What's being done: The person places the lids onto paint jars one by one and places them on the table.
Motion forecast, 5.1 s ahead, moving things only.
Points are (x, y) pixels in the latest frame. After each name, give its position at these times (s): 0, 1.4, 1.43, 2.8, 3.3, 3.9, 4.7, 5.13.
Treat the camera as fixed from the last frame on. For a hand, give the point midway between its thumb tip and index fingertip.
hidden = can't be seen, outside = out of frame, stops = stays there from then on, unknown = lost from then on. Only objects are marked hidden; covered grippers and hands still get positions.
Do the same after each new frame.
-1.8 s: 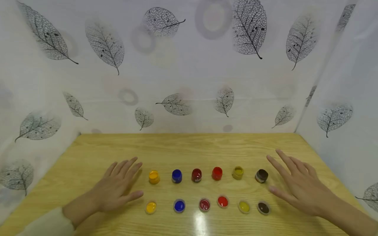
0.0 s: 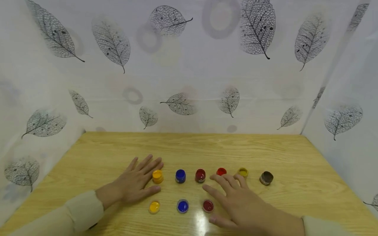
orange-yellow paint jar: (158, 177) (158, 177) (158, 177) (155, 176) (159, 178) (162, 181) (167, 186) (167, 187)
orange-yellow jar lid: (154, 207) (154, 207) (154, 207) (163, 197) (185, 183) (201, 181) (205, 183) (206, 186)
right hand: (205, 202) (159, 213) (159, 213) (161, 200) (182, 187) (196, 184) (202, 187) (200, 188)

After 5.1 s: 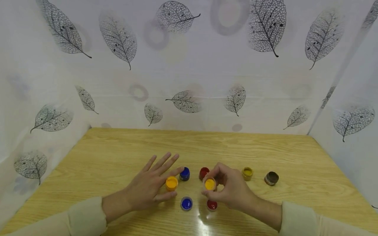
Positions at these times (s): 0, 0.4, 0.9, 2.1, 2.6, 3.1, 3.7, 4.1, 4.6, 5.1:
orange-yellow paint jar: (172, 184) (172, 186) (174, 187) (191, 207) (195, 210) (195, 214) (196, 212) (196, 210) (196, 209) hidden
orange-yellow jar lid: (210, 185) (207, 184) (203, 182) (192, 203) (196, 207) (196, 211) (195, 213) (194, 216) (196, 207) (195, 220)
left hand: (180, 181) (181, 182) (182, 184) (202, 199) (204, 204) (206, 205) (206, 211) (207, 205) (206, 203) (208, 214)
right hand: (205, 187) (203, 188) (194, 181) (190, 203) (192, 206) (192, 214) (192, 221) (190, 216) (192, 212) (194, 224)

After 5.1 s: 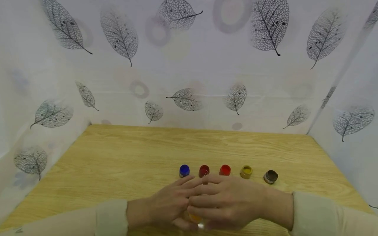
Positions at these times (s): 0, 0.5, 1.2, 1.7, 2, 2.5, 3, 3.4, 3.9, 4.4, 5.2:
orange-yellow paint jar: hidden hidden (197, 214) (196, 219) (196, 217) (198, 205) (197, 204) (196, 203) (197, 205) (198, 206) (198, 203)
orange-yellow jar lid: (196, 217) (196, 215) (198, 212) (196, 218) (196, 215) (199, 203) (198, 202) (197, 202) (198, 203) (199, 205) (199, 201)
left hand: (208, 211) (208, 213) (209, 209) (208, 214) (208, 211) (206, 197) (208, 200) (206, 195) stops
right hand: (194, 221) (192, 220) (195, 213) (193, 218) (193, 216) (196, 205) (195, 207) (195, 203) (196, 204) (197, 207) (198, 200)

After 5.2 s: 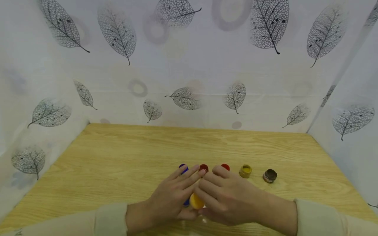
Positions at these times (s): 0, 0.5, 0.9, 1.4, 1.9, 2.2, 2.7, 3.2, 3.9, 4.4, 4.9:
orange-yellow paint jar: (197, 203) (197, 199) (196, 208) (196, 205) (195, 204) (193, 203) (193, 202) (193, 204) (191, 208) (189, 211) (187, 213)
orange-yellow jar lid: (197, 201) (198, 198) (197, 207) (197, 204) (195, 203) (194, 202) (193, 200) (193, 203) (191, 207) (189, 210) (187, 211)
left hand: (205, 195) (206, 193) (207, 203) (206, 201) (205, 198) (204, 199) (202, 198) (204, 201) (203, 206) stops
right hand: (196, 200) (197, 200) (196, 209) (196, 207) (196, 207) (193, 204) (191, 204) (190, 204) (190, 211) (188, 212) (191, 215)

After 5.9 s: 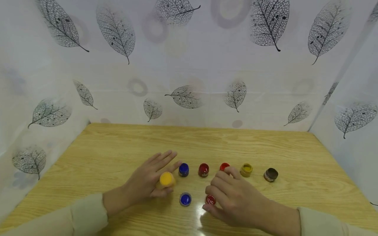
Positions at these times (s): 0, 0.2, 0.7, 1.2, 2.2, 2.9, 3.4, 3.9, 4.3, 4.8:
orange-yellow paint jar: (167, 181) (164, 174) (159, 164) (160, 163) hidden (156, 166) stops
orange-yellow jar lid: (167, 178) (164, 171) (159, 161) (160, 160) hidden (157, 162) stops
blue paint jar: (184, 170) (184, 170) (184, 170) (184, 170) (184, 170) (184, 170) (184, 170) (182, 169) (182, 172) (188, 189)
blue jar lid: (185, 199) (185, 199) (185, 199) (185, 199) (185, 199) (185, 199) (182, 200) (181, 200) (194, 193) (217, 190)
left hand: (178, 175) (173, 169) (166, 161) (165, 160) (173, 167) (184, 168) (186, 166) (188, 166) (189, 168) (197, 184)
right hand: (206, 201) (207, 199) (205, 196) (199, 195) (196, 197) (184, 201) (182, 202) (182, 201) (193, 192) (215, 191)

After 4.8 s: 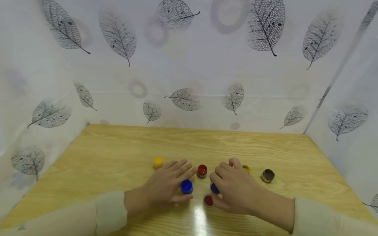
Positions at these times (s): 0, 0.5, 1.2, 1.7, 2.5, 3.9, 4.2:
blue paint jar: (187, 187) (193, 199) (195, 200) (195, 201) (196, 205) (197, 206) (197, 202)
blue jar lid: (215, 188) (215, 189) (207, 184) (200, 191) (197, 204) (198, 204) (197, 200)
left hand: (195, 183) (201, 196) (204, 196) (204, 196) (206, 200) (205, 202) (204, 196)
right hand: (213, 190) (213, 192) (203, 186) (200, 197) (197, 213) (197, 206) (197, 201)

